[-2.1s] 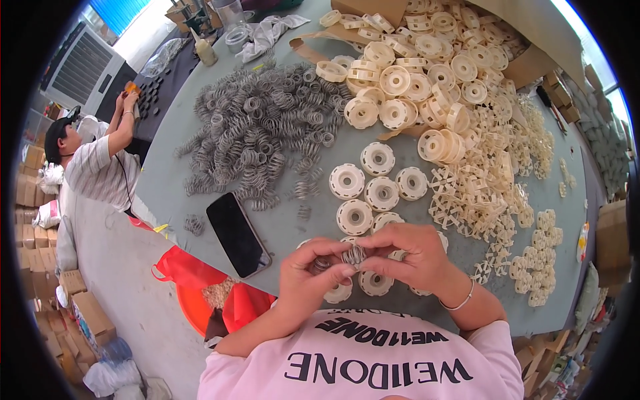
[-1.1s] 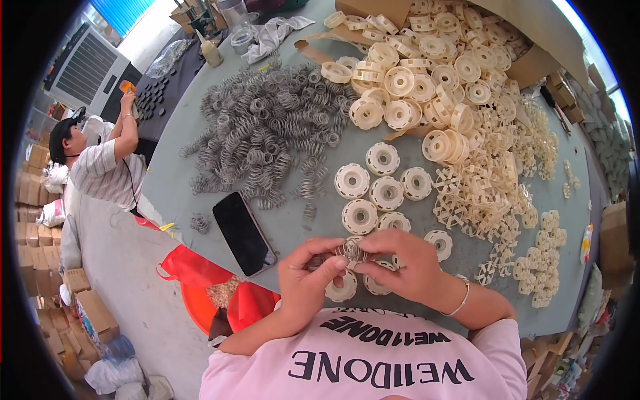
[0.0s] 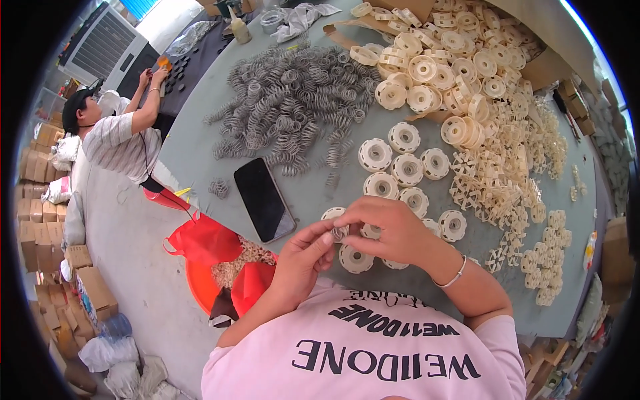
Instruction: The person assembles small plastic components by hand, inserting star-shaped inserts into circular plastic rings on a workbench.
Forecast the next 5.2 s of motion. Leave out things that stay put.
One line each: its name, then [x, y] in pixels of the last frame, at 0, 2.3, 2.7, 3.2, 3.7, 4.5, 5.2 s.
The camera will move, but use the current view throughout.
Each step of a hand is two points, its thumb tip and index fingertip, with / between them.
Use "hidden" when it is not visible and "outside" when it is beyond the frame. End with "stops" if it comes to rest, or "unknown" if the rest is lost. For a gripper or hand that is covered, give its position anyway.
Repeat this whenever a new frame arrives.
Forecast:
metal coil spring: [340, 232] [338, 214] stops
white plastic ring: hidden [459, 290] [453, 294] [453, 297] [447, 297] [517, 290] [517, 290]
white plastic ring: [444, 259] [444, 259] [444, 259] [444, 259] [444, 259] [443, 261] [447, 283]
star-shaped plastic insert: hidden [478, 289] [473, 293] [447, 297] [443, 297] [518, 290] [518, 290]
left hand: [325, 232]/[337, 223] [441, 297]/[465, 269] [433, 300]/[452, 286] [438, 307]/[451, 275] [437, 301]/[454, 280] [428, 275]/[449, 253] [428, 300]/[455, 270]
right hand: [352, 240]/[341, 224] [473, 301]/[492, 288] [467, 307]/[488, 289] [443, 317]/[459, 290] [428, 317]/[450, 289] [476, 237]/[499, 222] [469, 302]/[480, 302]

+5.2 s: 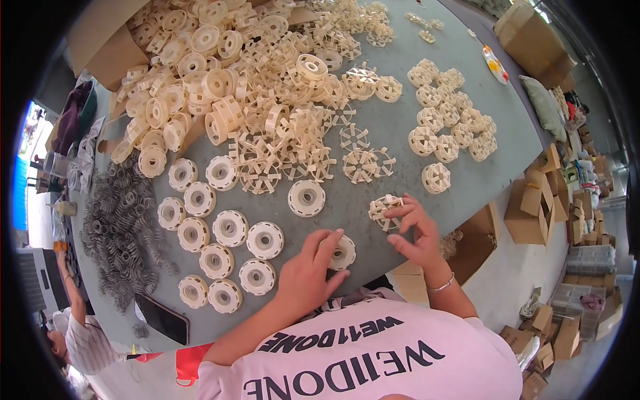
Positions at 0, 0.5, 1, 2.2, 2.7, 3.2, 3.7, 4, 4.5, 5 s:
white plastic ring: [339, 252] [339, 252] [341, 254] [340, 254] [338, 252] [339, 253] [339, 254] [338, 256] [411, 209] [416, 206]
white plastic ring: [306, 198] [306, 198] [306, 198] [306, 198] [306, 198] [306, 198] [306, 198] [306, 198] [307, 199] [333, 246]
star-shaped plastic insert: [386, 211] [394, 208] [377, 204] [335, 241] [373, 242] [372, 243] [339, 254] [337, 256] [411, 209] [417, 206]
star-shaped plastic insert: hidden hidden hidden [383, 201] [379, 197] [379, 197] [379, 197] [379, 197] [379, 197] [366, 237]
left hand: [344, 276]/[338, 233] [344, 277]/[338, 234] [343, 277]/[339, 237] [323, 242]/[329, 222] [342, 274]/[332, 232] [339, 269]/[340, 244] [327, 264]/[327, 237] [331, 268]/[333, 238] [322, 240]/[308, 205] [335, 266]/[327, 234]
right hand: [390, 239]/[400, 231] [399, 226]/[413, 188] [373, 229]/[380, 186] [404, 208]/[394, 184] [373, 265]/[378, 223] [382, 260]/[374, 225] [353, 272]/[348, 241] [350, 275]/[345, 243] [405, 229]/[415, 199] [371, 252]/[374, 219]

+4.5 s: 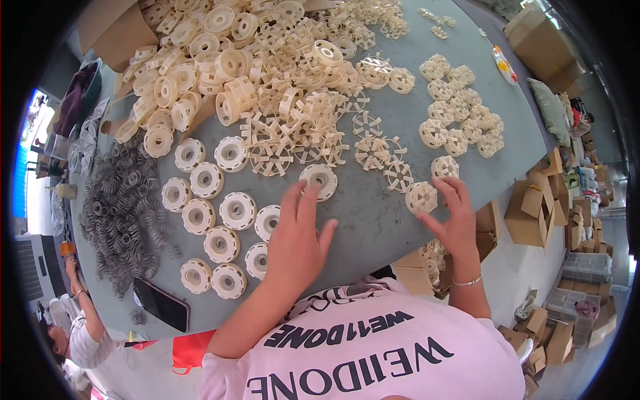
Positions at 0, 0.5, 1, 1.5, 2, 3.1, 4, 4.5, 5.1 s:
white plastic ring: [421, 198] [437, 194] stops
white plastic ring: [318, 182] [342, 232] [341, 235] [338, 236] [408, 180] [417, 172] stops
white plastic ring: [269, 222] [269, 222] [269, 222] [269, 222] [280, 223] [337, 240] [342, 250] stops
star-shaped plastic insert: [422, 197] [437, 194] stops
star-shaped plastic insert: [398, 176] [378, 223] [376, 223] [337, 235] [408, 179] [417, 172] stops
star-shaped plastic insert: hidden hidden hidden hidden hidden hidden [374, 171] [378, 194] [374, 227]
star-shaped plastic insert: [372, 153] [372, 153] [372, 153] [372, 153] [372, 153] [335, 200] [332, 205] stops
left hand: [331, 225]/[319, 189] [342, 253]/[335, 220] [342, 250]/[340, 227] [334, 249]/[328, 218] [306, 255]/[297, 212] [342, 261]/[338, 231] [347, 271]/[347, 240] [346, 270]/[344, 230] [348, 278]/[337, 232]
right hand: [412, 219]/[424, 189] [378, 240]/[383, 207] [385, 243]/[380, 209] [354, 253]/[340, 222] [405, 203]/[409, 168] [338, 224]/[332, 184] [368, 174]/[371, 144] [394, 177]/[394, 178] [382, 251]/[374, 214]

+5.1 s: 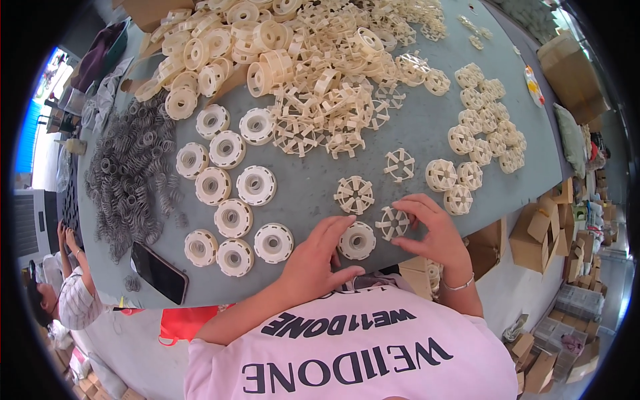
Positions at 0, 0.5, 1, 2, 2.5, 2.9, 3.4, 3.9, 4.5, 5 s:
white plastic ring: [356, 240] [354, 241] [460, 158] [451, 151] stops
white plastic ring: [273, 243] [273, 243] [278, 240] [336, 244] [336, 244] [335, 241] [336, 239] [342, 235] [409, 190] [409, 190]
white plastic ring: [256, 185] [256, 185] [256, 185] [256, 185] [256, 185] [256, 185] [256, 185] [256, 185] [303, 220] [310, 230]
star-shaped plastic insert: [392, 223] [354, 241] [460, 156] [452, 150] stops
star-shaped plastic insert: [354, 194] [354, 194] [354, 194] [347, 216] [376, 209] [372, 211] [342, 242] [342, 235] [410, 189] [410, 189]
star-shaped plastic insert: hidden hidden hidden [343, 217] [322, 181] [322, 181] [322, 181] [322, 181] [338, 222] [353, 231]
left hand: [357, 271]/[354, 222] [349, 257]/[348, 219] [291, 266]/[286, 223] [338, 224]/[334, 201] [318, 216]/[307, 187] [334, 262]/[334, 231] [341, 261]/[331, 220] [333, 251]/[329, 218] [303, 241]/[294, 198] [316, 246]/[312, 223]
right hand: [395, 248]/[392, 209] [369, 262]/[357, 232] [447, 177]/[459, 148] [359, 233]/[354, 194] [381, 235]/[385, 188] [381, 233]/[378, 195] [357, 263]/[350, 230] [362, 251]/[357, 216] [353, 224]/[350, 189] [361, 250]/[347, 213]

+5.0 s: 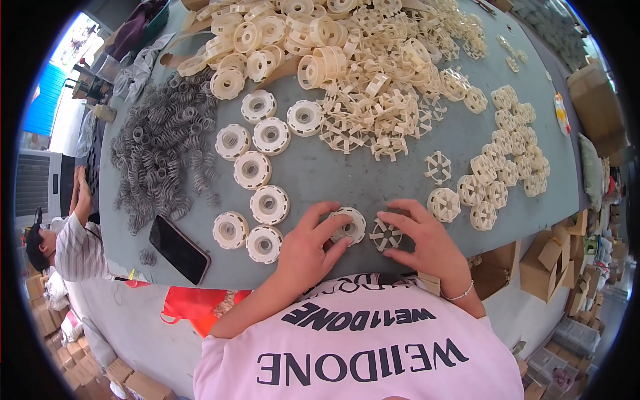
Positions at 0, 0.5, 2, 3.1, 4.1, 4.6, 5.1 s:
white plastic ring: [346, 226] [345, 227] [486, 147] stops
white plastic ring: [269, 204] [269, 204] [273, 205] [339, 233] [343, 231] [350, 232] [350, 232]
star-shaped plastic insert: [386, 233] [370, 230] [487, 146] stops
star-shaped plastic insert: hidden hidden [378, 189] [392, 223] [354, 231] [391, 226] [391, 227]
star-shaped plastic insert: hidden hidden [382, 162] [311, 162] stops
left hand: [347, 243]/[347, 220] [339, 241]/[335, 211] [286, 229]/[275, 193] [338, 256]/[337, 215] [348, 255]/[342, 213] [347, 248]/[344, 228] [346, 238]/[342, 226]
right hand: [390, 252]/[382, 215] [374, 249]/[374, 211] [387, 192]/[388, 180] [408, 219]/[404, 207] [354, 244]/[352, 228] [396, 247]/[398, 210] [395, 246]/[396, 210]

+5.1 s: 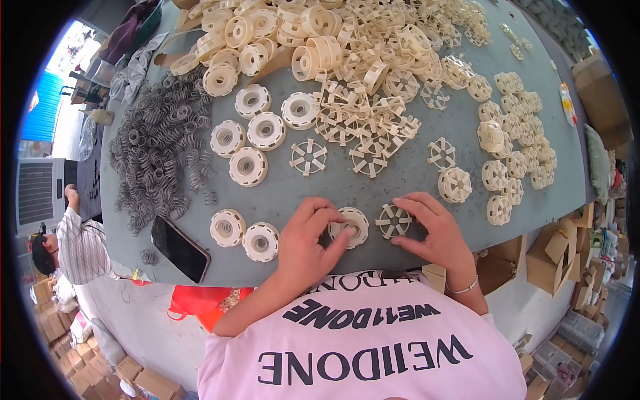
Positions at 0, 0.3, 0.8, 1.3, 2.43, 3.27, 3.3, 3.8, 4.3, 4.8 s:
white plastic ring: [349, 227] [349, 227] [350, 227] [347, 228] [360, 234] stops
star-shaped plastic insert: [393, 221] [394, 221] [393, 219] [348, 228] [362, 235] stops
left hand: [346, 233]/[341, 221] [349, 242]/[347, 221] [347, 243]/[345, 217] [339, 241]/[337, 210] [358, 251]/[354, 206] [354, 255]/[354, 208] [355, 255]/[353, 207] [356, 251]/[347, 203] [359, 254]/[352, 203] [361, 253]/[357, 203]
right hand: [397, 241]/[398, 203] [399, 242]/[398, 204] [396, 241]/[397, 203] [355, 253]/[351, 217] [362, 256]/[366, 216] [364, 239]/[358, 219] [363, 238]/[358, 219] [369, 236]/[355, 214] [366, 237]/[358, 216] [370, 240]/[360, 216]

